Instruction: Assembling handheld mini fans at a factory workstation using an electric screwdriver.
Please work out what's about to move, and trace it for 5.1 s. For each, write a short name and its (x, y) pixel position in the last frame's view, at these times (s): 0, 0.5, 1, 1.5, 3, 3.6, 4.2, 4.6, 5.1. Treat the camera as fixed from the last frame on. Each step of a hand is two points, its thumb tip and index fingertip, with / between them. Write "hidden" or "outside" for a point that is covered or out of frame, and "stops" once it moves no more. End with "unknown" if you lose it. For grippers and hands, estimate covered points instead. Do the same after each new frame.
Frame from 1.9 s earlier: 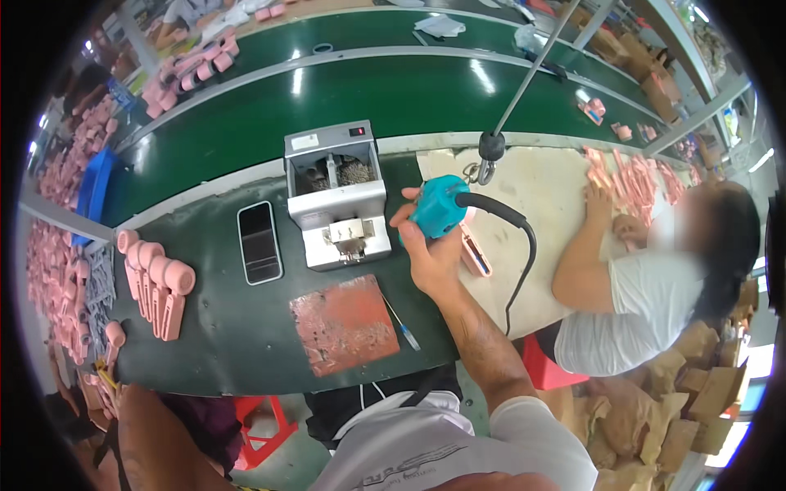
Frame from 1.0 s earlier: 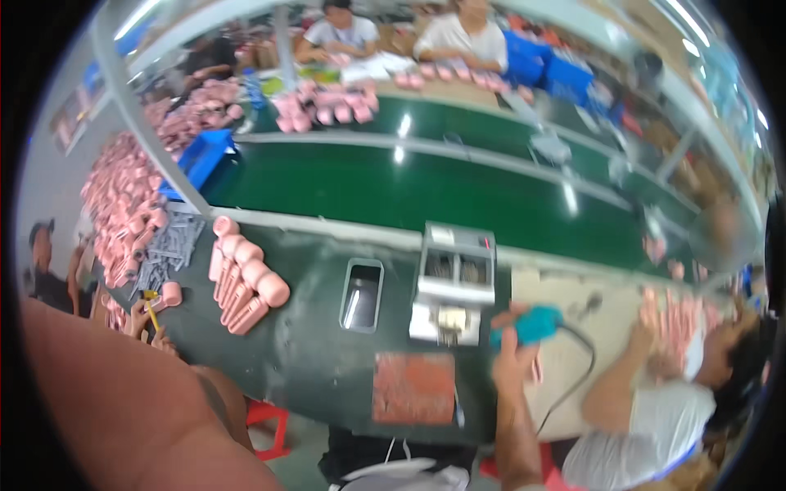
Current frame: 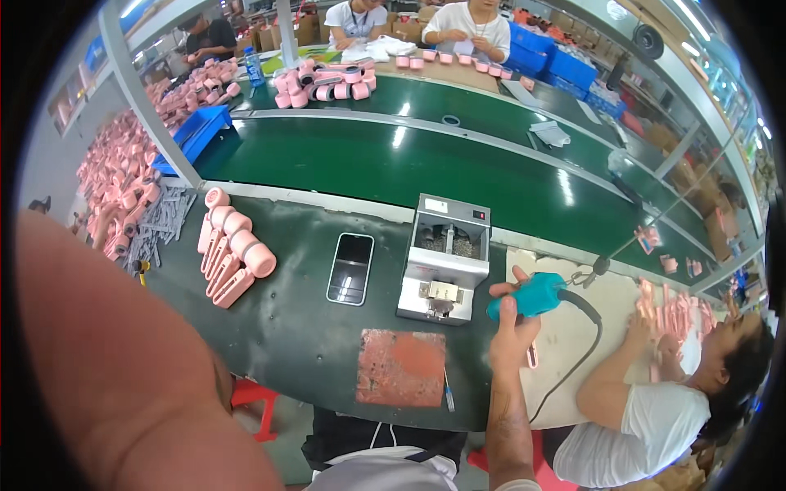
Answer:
teal electric screwdriver: (531, 297) (567, 318) (585, 401) (534, 380) (478, 319) (472, 313) (464, 294) (488, 323) (452, 288)
pink handheld mini fan: (532, 352) (532, 352) (529, 315) (464, 358) (445, 354) stops
right hand: (508, 297)/(518, 273) (552, 320)/(540, 304) (569, 399)/(567, 378) (523, 390)/(514, 358) (486, 330)/(472, 302) (472, 324)/(467, 319) (468, 294)/(464, 276) (495, 331)/(480, 296) (456, 288)/(449, 276)

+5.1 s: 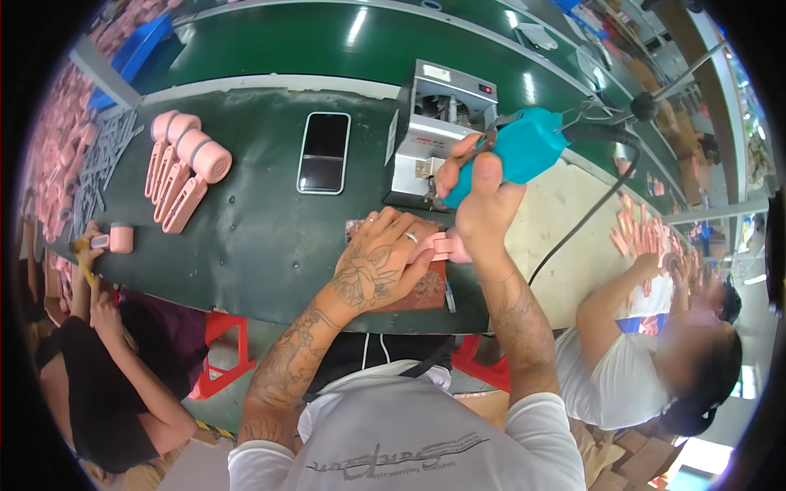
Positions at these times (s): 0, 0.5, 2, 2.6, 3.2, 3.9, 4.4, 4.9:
teal electric screwdriver: (510, 155) (537, 224) (584, 179) (550, 192) (540, 214) stops
pink handheld mini fan: (441, 247) (443, 244) (200, 154) stops
left hand: (427, 260)/(433, 231) (428, 258)/(437, 228) (196, 179)/(193, 155) (262, 125)/(259, 130) (271, 128)/(277, 136) (291, 107)/(297, 121) (251, 100)/(290, 124) (322, 163)/(327, 162)
right hand: (488, 161)/(461, 150) (530, 245)/(486, 204) (531, 169)/(526, 160) (478, 200)/(504, 173) (524, 173)/(510, 168) (517, 165)/(504, 164) (510, 161)/(497, 161) (519, 165)/(507, 165)

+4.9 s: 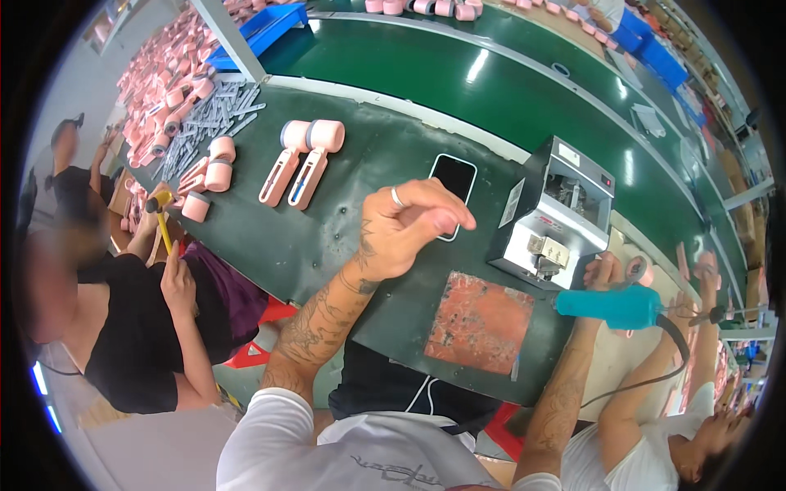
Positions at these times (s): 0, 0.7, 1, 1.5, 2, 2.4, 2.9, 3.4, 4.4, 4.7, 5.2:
left hand: (449, 218)/(455, 218) (434, 234)/(439, 229) (434, 237)/(441, 234) (434, 251)/(436, 250) (433, 252)/(434, 250) (432, 251)/(435, 251) (414, 244)/(413, 233) (402, 232)/(404, 226) (446, 243)/(447, 231) (449, 247)/(446, 228) (449, 239)/(448, 227)

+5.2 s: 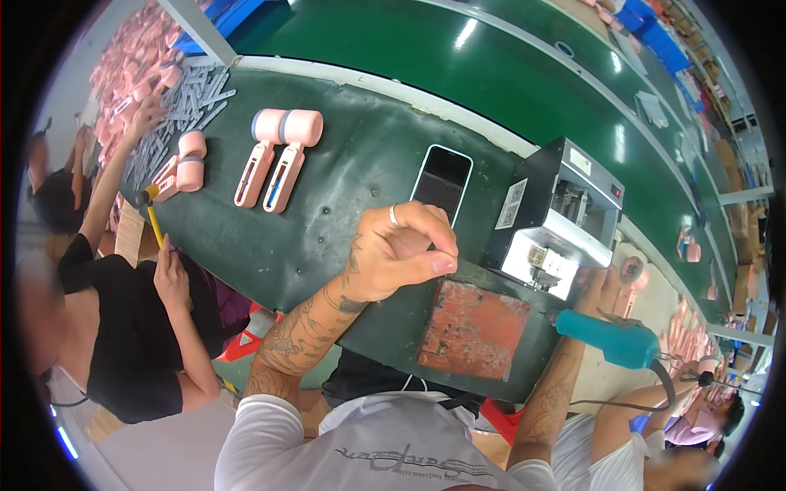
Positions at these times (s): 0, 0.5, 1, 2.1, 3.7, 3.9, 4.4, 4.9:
teal electric screwdriver: (609, 339) (609, 339) (609, 339) (609, 339) (621, 399) (619, 397) (603, 401) (599, 408)
left hand: (447, 263)/(447, 252) (444, 254)/(449, 246) (441, 257)/(444, 250) (437, 256)/(445, 252) (413, 199)/(400, 220) (413, 196)/(401, 217) (480, 274)/(454, 282) (632, 311)/(612, 278)

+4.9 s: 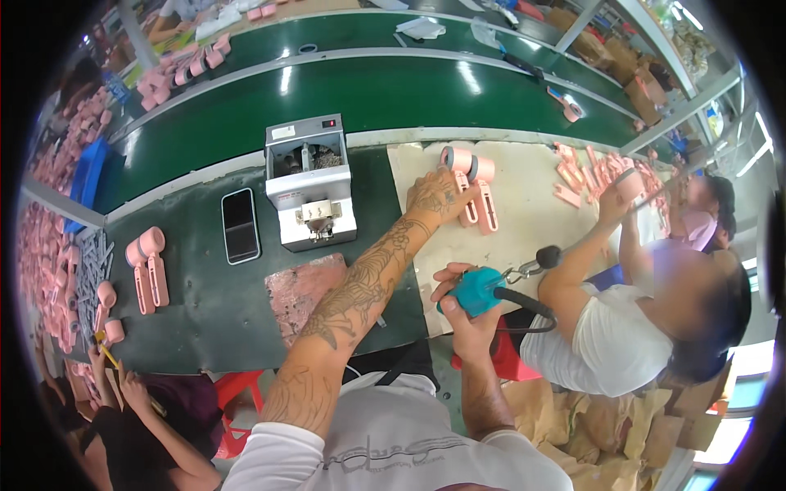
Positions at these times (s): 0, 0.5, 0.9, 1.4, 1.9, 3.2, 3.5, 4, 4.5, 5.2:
teal electric screwdriver: (474, 292) (482, 290) (450, 262) (353, 188) (375, 218) (349, 189) (387, 235) (389, 243) (441, 307) (448, 308)
pink handheld mini fan: (461, 180) (434, 217) (344, 280) (334, 273) (331, 275) (328, 277) (327, 276) (329, 274) (337, 316) hidden
left hand: (478, 192)/(445, 182) (432, 228)/(420, 220) (345, 288)/(343, 269) (347, 290)/(337, 260) (345, 290)/(336, 260) (334, 285)/(334, 262) (332, 285)/(333, 262) (333, 285)/(335, 262) (328, 327)/(335, 307) (453, 232)/(435, 212)
right hand: (442, 298)/(454, 266) (458, 297)/(461, 263) (441, 273)/(400, 256) (310, 200)/(312, 196) (328, 237)/(337, 215) (312, 204)/(315, 197) (347, 256)/(346, 227) (342, 259)/(345, 251) (417, 328)/(388, 295) (428, 331)/(420, 289)

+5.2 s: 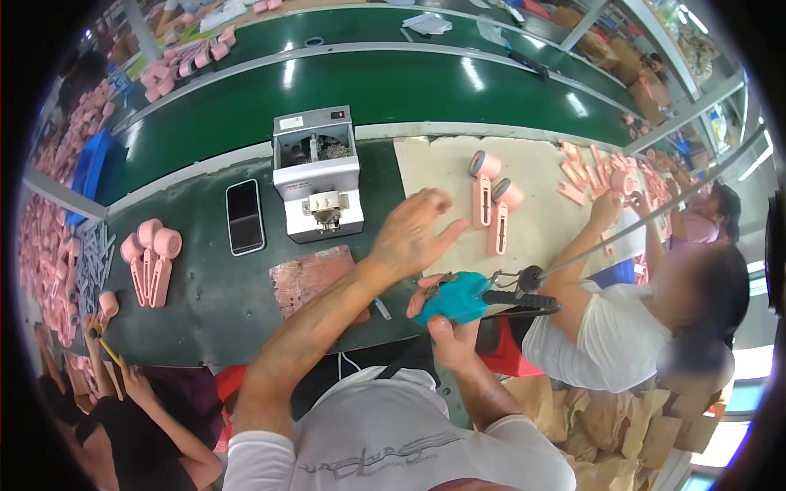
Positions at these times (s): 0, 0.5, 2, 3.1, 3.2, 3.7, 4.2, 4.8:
teal electric screwdriver: (454, 301) (477, 302) (377, 211) (350, 182) (360, 192) (383, 238) (384, 244) (445, 289)
pink handheld mini fan: (483, 184) (465, 190) (347, 268) (346, 270) (345, 269) (345, 270) (345, 269) (190, 260)
left hand: (459, 225)/(441, 205) (465, 203)/(452, 190) (351, 285)/(343, 251) (342, 281)/(342, 255) (340, 280)/(339, 256) (341, 280)/(342, 255) (343, 282)/(341, 257) (196, 280)/(190, 259)
right hand: (436, 323)/(426, 281) (458, 318)/(452, 284) (346, 227)/(348, 208) (316, 196)/(325, 190) (332, 206)/(334, 195) (361, 255)/(357, 233) (350, 260)/(355, 248) (437, 310)/(408, 281)

